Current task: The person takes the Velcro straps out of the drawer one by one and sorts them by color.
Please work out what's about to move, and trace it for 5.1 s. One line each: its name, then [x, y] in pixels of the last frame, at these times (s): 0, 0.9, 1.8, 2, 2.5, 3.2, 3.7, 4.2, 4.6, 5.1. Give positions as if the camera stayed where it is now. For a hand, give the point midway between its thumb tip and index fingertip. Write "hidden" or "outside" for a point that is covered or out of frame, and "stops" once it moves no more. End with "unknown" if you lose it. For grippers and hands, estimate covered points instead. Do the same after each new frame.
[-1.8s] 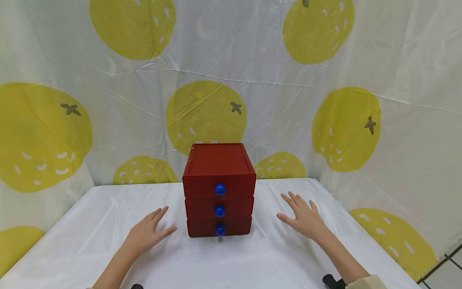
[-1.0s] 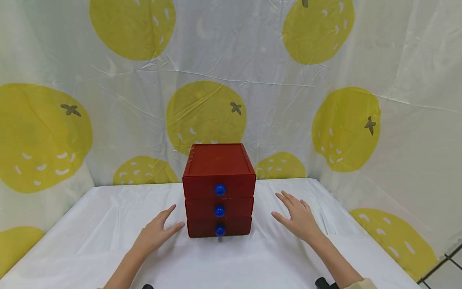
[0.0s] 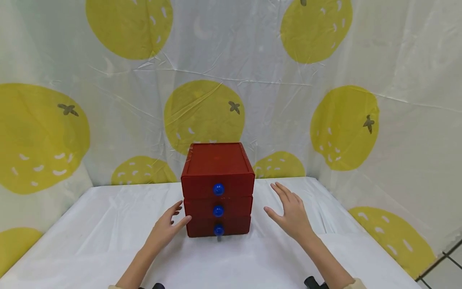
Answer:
left hand: [190, 209] [195, 205] [196, 200] stops
right hand: [274, 198] [252, 193] [237, 192] [233, 194] [223, 193] [219, 194] [220, 195] [220, 197] [220, 200] [221, 201]

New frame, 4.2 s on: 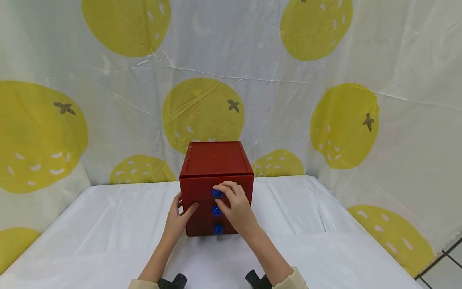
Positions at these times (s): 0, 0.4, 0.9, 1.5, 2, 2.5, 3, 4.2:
red drawer with blue knob: [217, 188] [217, 190] [217, 192] [218, 193] [218, 194] [218, 197] [218, 200] [219, 207]
right hand: [219, 196] [219, 199] [220, 201] [221, 203] [221, 205] [221, 209] [222, 211] [223, 219]

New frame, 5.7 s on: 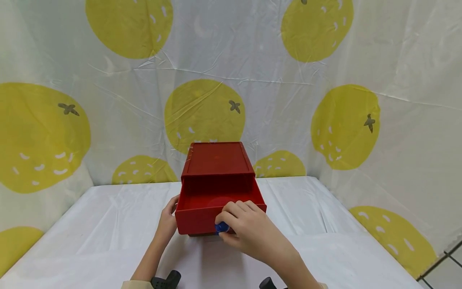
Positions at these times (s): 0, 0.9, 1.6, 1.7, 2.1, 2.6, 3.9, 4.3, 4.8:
right hand: [226, 230] [226, 209] [232, 199] [232, 200] [232, 204] [231, 202] [228, 203] stops

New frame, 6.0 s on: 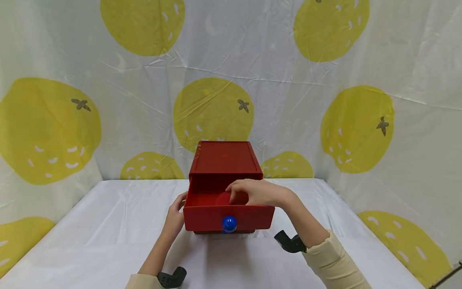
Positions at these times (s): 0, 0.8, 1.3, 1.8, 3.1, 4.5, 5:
red Velcro strap roll: [231, 200] [233, 189] [245, 180] [263, 173] [295, 172] [297, 184] [297, 194]
right hand: [238, 209] [239, 197] [251, 189] [271, 181] [300, 179] [301, 190] [302, 198]

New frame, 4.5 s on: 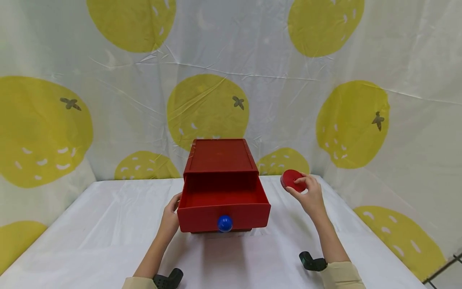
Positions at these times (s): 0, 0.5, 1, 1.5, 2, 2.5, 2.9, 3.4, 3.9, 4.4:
red Velcro strap roll: [293, 181] [293, 190] [294, 196] [292, 200] [292, 200] stops
right hand: [297, 186] [298, 195] [299, 200] [295, 204] [295, 205] [294, 206] [294, 207] [296, 209] [299, 210] [301, 200]

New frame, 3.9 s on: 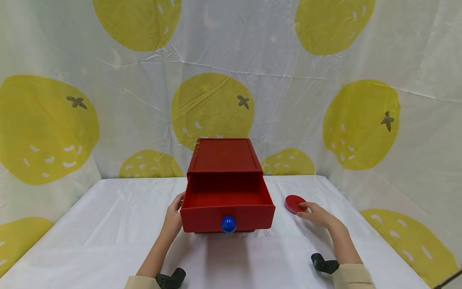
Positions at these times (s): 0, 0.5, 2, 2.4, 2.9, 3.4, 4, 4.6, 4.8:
red drawer with blue knob: [227, 213] [227, 213] [227, 213] [227, 213] [227, 213] [227, 213] [227, 213] [227, 209] [227, 202]
right hand: [304, 212] [306, 202] [289, 180] [275, 190] [262, 201] [234, 229] [224, 238] [225, 231] [228, 223]

